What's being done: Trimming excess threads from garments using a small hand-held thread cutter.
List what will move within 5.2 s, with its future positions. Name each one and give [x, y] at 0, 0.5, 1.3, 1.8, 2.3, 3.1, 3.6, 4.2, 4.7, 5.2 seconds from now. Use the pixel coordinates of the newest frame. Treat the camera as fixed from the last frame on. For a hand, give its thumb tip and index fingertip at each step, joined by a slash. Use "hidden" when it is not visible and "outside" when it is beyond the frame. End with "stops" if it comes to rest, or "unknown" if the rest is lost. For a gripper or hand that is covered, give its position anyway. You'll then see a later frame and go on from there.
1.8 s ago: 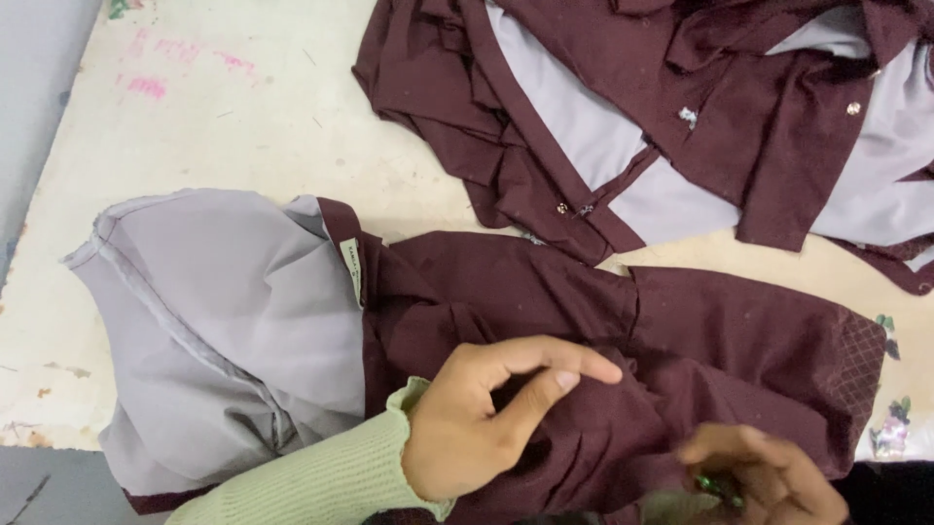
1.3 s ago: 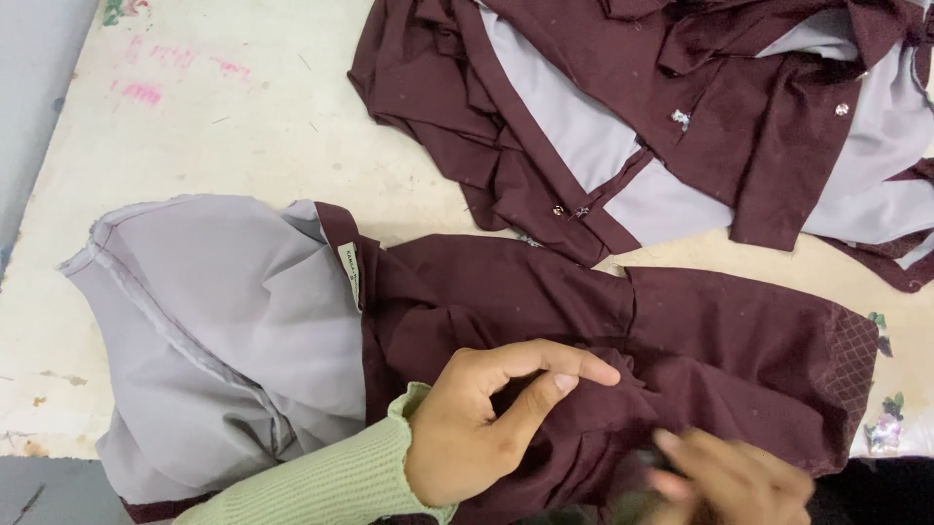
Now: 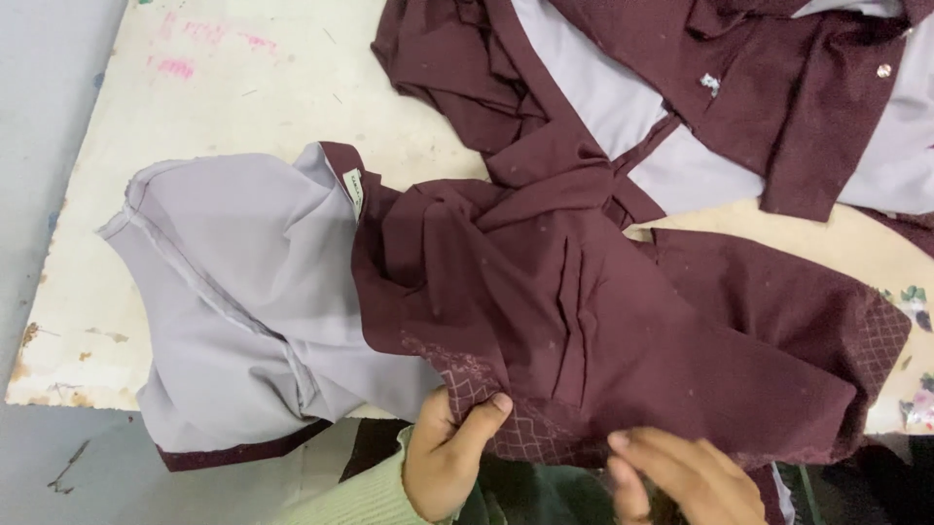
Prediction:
maroon garment with gray lining and lattice trim: [489, 306] [479, 314] [489, 311] [482, 310] [467, 293] [475, 320] [446, 315] [424, 299] [363, 291] [369, 303]
small green and black thread cutter: hidden [609, 494] [675, 456] outside [579, 416] [674, 403] [608, 394] [507, 380] [435, 405] [506, 339]
left hand: [503, 397]/[484, 429] [515, 427]/[511, 432] [548, 480]/[534, 477] [360, 343]/[416, 344] [480, 376]/[493, 390] [417, 431]/[425, 443] unknown
right hand: [615, 452]/[614, 439] [564, 423]/[571, 421] [651, 442]/[629, 395] [907, 375]/[910, 370] [500, 393]/[497, 358] [667, 403]/[664, 357] outside [492, 357]/[480, 318] [415, 357]/[413, 337] [471, 311]/[457, 309]

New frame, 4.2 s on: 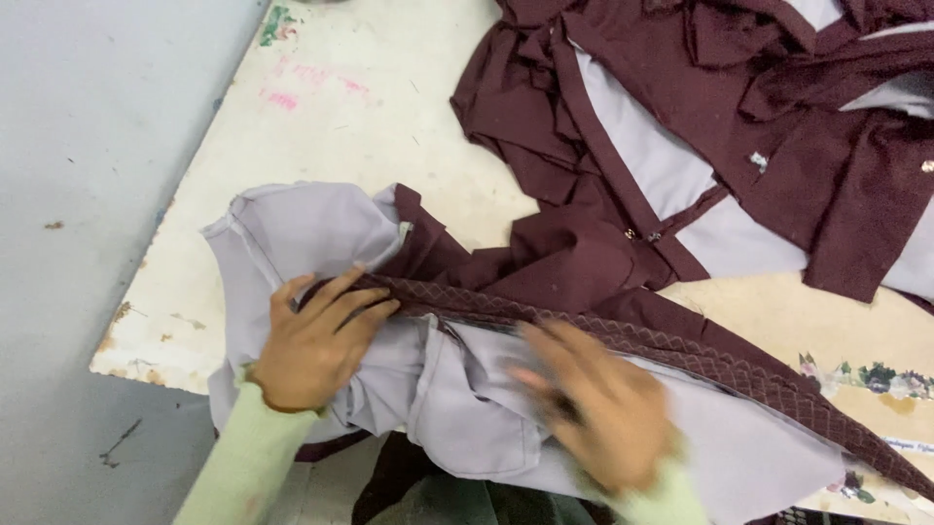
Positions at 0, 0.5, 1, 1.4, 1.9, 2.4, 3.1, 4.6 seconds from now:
maroon garment with gray lining and lattice trim: [489, 321] [439, 306] [444, 318] [488, 321] [523, 333] [531, 347] [540, 349] [637, 319]
small green and black thread cutter: [562, 407] [499, 418] [570, 366] [597, 428] [629, 400] [779, 498] [777, 433] outside
left hand: [373, 316]/[391, 302] [456, 342]/[456, 369] [464, 368]/[486, 408] [494, 379]/[501, 414] [493, 366]/[502, 395] [579, 407]/[581, 434] [590, 418]/[551, 457] [924, 455]/[920, 458]
right hand: [547, 383]/[542, 345] [482, 372]/[482, 353] [538, 336]/[525, 333] [563, 392]/[551, 387] [593, 400]/[590, 355] [733, 424]/[716, 422] [746, 428]/[717, 429] outside

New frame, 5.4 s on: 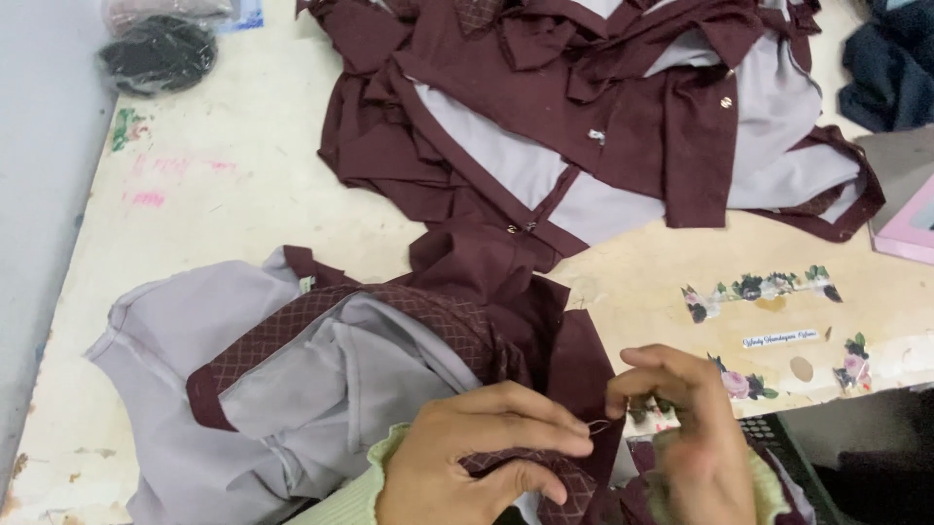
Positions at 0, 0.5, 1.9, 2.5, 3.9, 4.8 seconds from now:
maroon garment with gray lining and lattice trim: [394, 372] [346, 376] [383, 374] [375, 373] [378, 372] [401, 384]
small green and black thread cutter: [664, 408] [583, 427] [629, 487] [596, 455] [608, 491] [631, 354]
left hand: [578, 471]/[587, 446] [532, 473]/[542, 443] [567, 448]/[563, 437] [560, 460]/[559, 447] [533, 438]/[551, 451] [390, 357]/[389, 321]
right hand: [639, 449]/[626, 381] [579, 448]/[576, 388] [573, 455]/[576, 446] [590, 452]/[583, 431] [580, 438]/[576, 438] [809, 391]/[778, 347]

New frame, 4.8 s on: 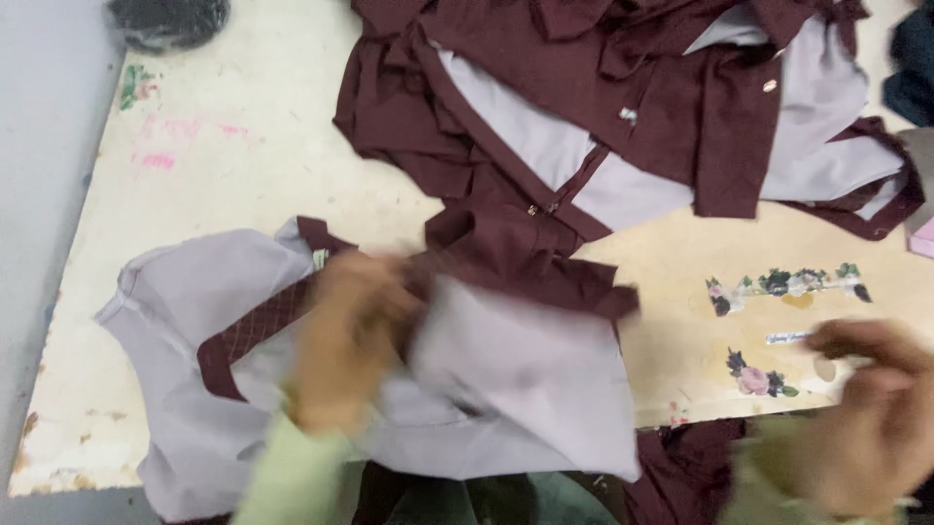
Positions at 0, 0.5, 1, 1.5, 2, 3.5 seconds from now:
maroon garment with gray lining and lattice trim: [416, 365] [429, 372] [382, 379] [368, 387] [354, 375] [350, 368]
small green and black thread cutter: [651, 343] [656, 306] [694, 456] [704, 435] [724, 455] [620, 469]
left hand: [405, 337]/[406, 299] [431, 277]/[452, 267] [598, 421]/[601, 388] [569, 423]/[575, 423] [556, 406]/[544, 366] [500, 409]/[495, 371]
right hand: [853, 393]/[816, 344] [647, 307]/[648, 295] [604, 419]/[647, 382] [615, 400]/[643, 369] [667, 450]/[667, 424] [603, 475]/[625, 417]

